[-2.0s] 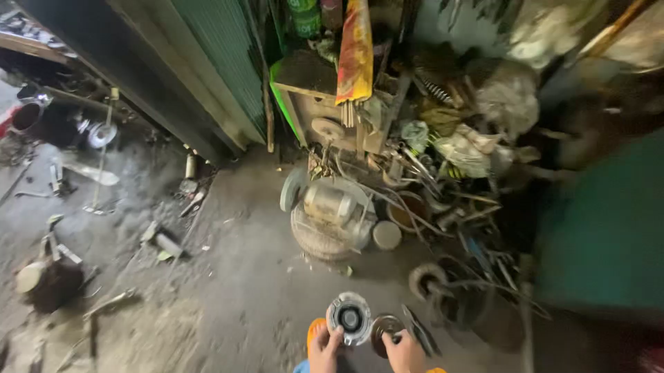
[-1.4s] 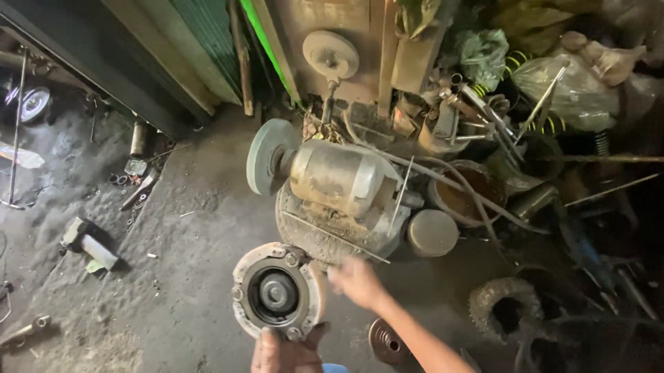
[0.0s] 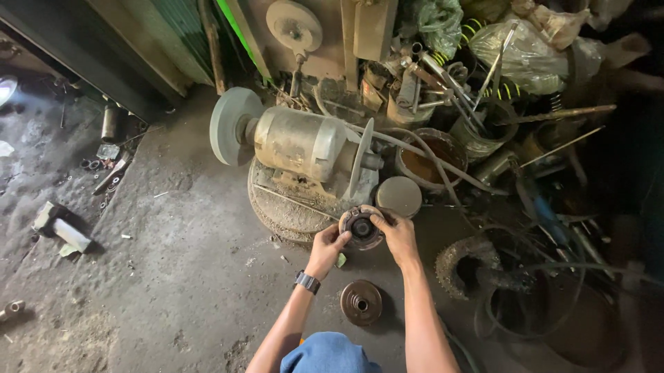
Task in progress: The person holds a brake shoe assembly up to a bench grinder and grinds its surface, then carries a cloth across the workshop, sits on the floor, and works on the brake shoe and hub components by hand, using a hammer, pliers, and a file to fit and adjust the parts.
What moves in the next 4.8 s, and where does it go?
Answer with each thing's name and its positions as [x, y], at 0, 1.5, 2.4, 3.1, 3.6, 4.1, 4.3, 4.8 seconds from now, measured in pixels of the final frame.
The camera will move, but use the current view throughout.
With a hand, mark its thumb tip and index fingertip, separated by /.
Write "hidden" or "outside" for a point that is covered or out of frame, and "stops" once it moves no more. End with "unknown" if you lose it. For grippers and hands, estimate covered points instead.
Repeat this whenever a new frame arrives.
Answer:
silver round shoe assembly: [361, 227] [354, 225] [353, 232] [359, 225] [355, 224] [355, 224] [354, 224] [361, 243]
left hand: [349, 234]/[349, 226] [340, 228]/[343, 223] [339, 239]/[333, 226] [345, 229]/[347, 222] [341, 227]/[343, 220] [339, 227]/[343, 220] [339, 227]/[342, 219] [352, 238]/[352, 228]
right hand: [371, 217]/[367, 209] [365, 212]/[365, 207] [368, 229]/[366, 217] [374, 219]/[370, 211] [369, 215]/[368, 210] [368, 214]/[366, 209] [367, 214]/[365, 209] [366, 240]/[365, 228]

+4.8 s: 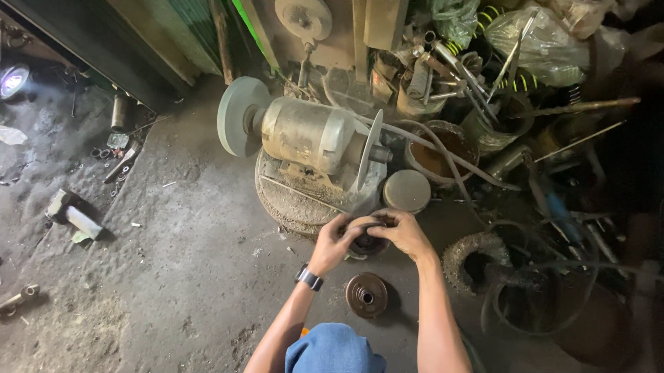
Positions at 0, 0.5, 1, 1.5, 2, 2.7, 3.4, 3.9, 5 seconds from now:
silver round shoe assembly: [366, 234] [370, 220] [364, 217] [361, 216] [377, 230] [417, 225] [444, 266] hidden hidden
brown metal drum with shaft: [366, 295] [366, 295] [366, 295] [366, 295] [366, 295] [366, 295] [347, 303] hidden hidden
left hand: [357, 229]/[357, 219] [355, 225]/[358, 220] [349, 219]/[352, 214] [346, 218]/[350, 215] [352, 235]/[351, 226] [301, 176]/[297, 169] [344, 306]/[340, 297] unknown
right hand: [371, 232]/[370, 219] [385, 214]/[382, 208] [377, 209]/[376, 204] [374, 209]/[375, 203] [388, 229]/[382, 213] [452, 217]/[423, 198] [488, 263]/[439, 237] unknown

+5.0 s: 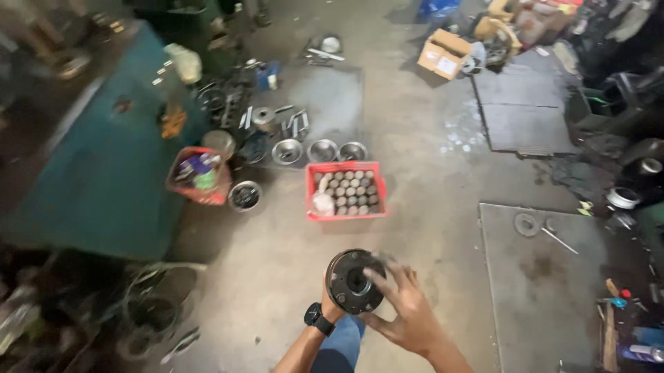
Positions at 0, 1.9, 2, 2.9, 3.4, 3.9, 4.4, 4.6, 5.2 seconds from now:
silver round shoe assembly: [356, 281] outside outside hidden hidden hidden hidden hidden hidden
brown metal drum with shaft: [332, 284] outside outside outside outside [424, 6] outside outside hidden
right hand: [361, 315]/[364, 268] outside outside outside outside [426, 2]/[425, 4] outside outside outside

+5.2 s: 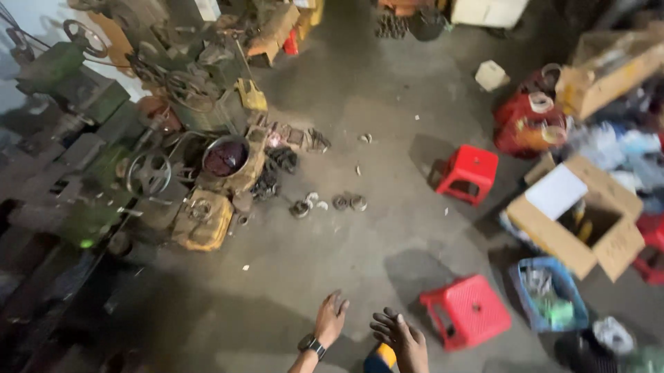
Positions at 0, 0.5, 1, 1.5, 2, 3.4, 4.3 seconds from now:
grey-brown cloth: hidden hidden [218, 61] [218, 61] [218, 61] [218, 61] [191, 11]
left hand: [346, 302]/[338, 290] [367, 182]/[363, 182] [414, 55]/[412, 57] [374, 3]/[373, 6] outside [269, 0]/[268, 5] [335, 24]/[333, 27]
right hand: [401, 317]/[387, 312] [431, 134]/[422, 138] [437, 51]/[431, 57] outside outside unknown

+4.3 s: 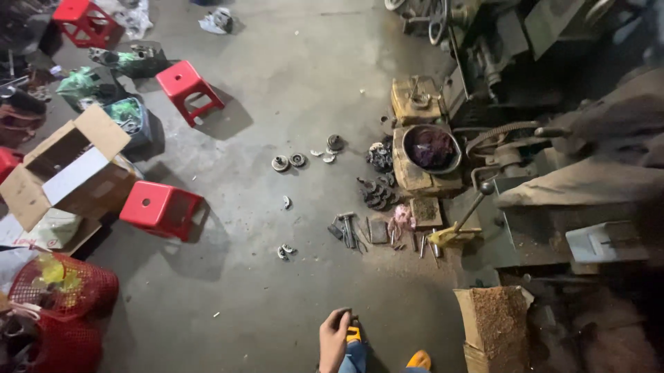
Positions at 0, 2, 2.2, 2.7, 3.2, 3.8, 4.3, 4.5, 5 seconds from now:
grey-brown cloth: [597, 155] [262, 316] [268, 312] [250, 298] [311, 266] [324, 276] [318, 276] stops
left hand: [346, 316]/[350, 313] [181, 346]/[177, 352] [156, 321]/[156, 330] [157, 323]/[146, 289] [254, 313]/[255, 299] [293, 295]/[289, 284] unknown
right hand: [516, 230]/[522, 231] [363, 313]/[364, 298] [362, 269]/[360, 259] [351, 233]/[356, 233] [384, 262]/[375, 251] [367, 293]/[368, 275] unknown

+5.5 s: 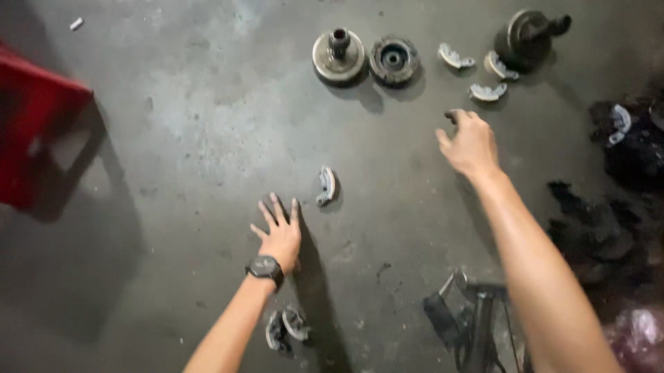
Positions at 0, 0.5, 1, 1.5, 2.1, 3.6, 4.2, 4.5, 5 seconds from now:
dark round hub plate: [393, 60] [390, 79] [369, 296] [372, 307] [382, 336] [382, 332] [388, 338] stops
black-handled hook tool: [441, 316] [441, 316] [441, 316] [435, 303] [409, 349] [399, 319] [421, 318] [411, 314] hidden
left hand: [299, 268]/[292, 201] [294, 254]/[294, 203] [293, 265]/[290, 207] [364, 342]/[367, 278] [395, 355]/[373, 311] [378, 311]/[374, 301] [376, 322]/[380, 309] [378, 319]/[378, 309] [393, 307]/[391, 298]
right hand: [434, 135]/[446, 116] [372, 102]/[397, 61] [364, 323]/[366, 269] [430, 325]/[447, 302] [404, 358]/[404, 330] [397, 327]/[392, 314] [415, 322]/[421, 315] [414, 322]/[418, 311] outside

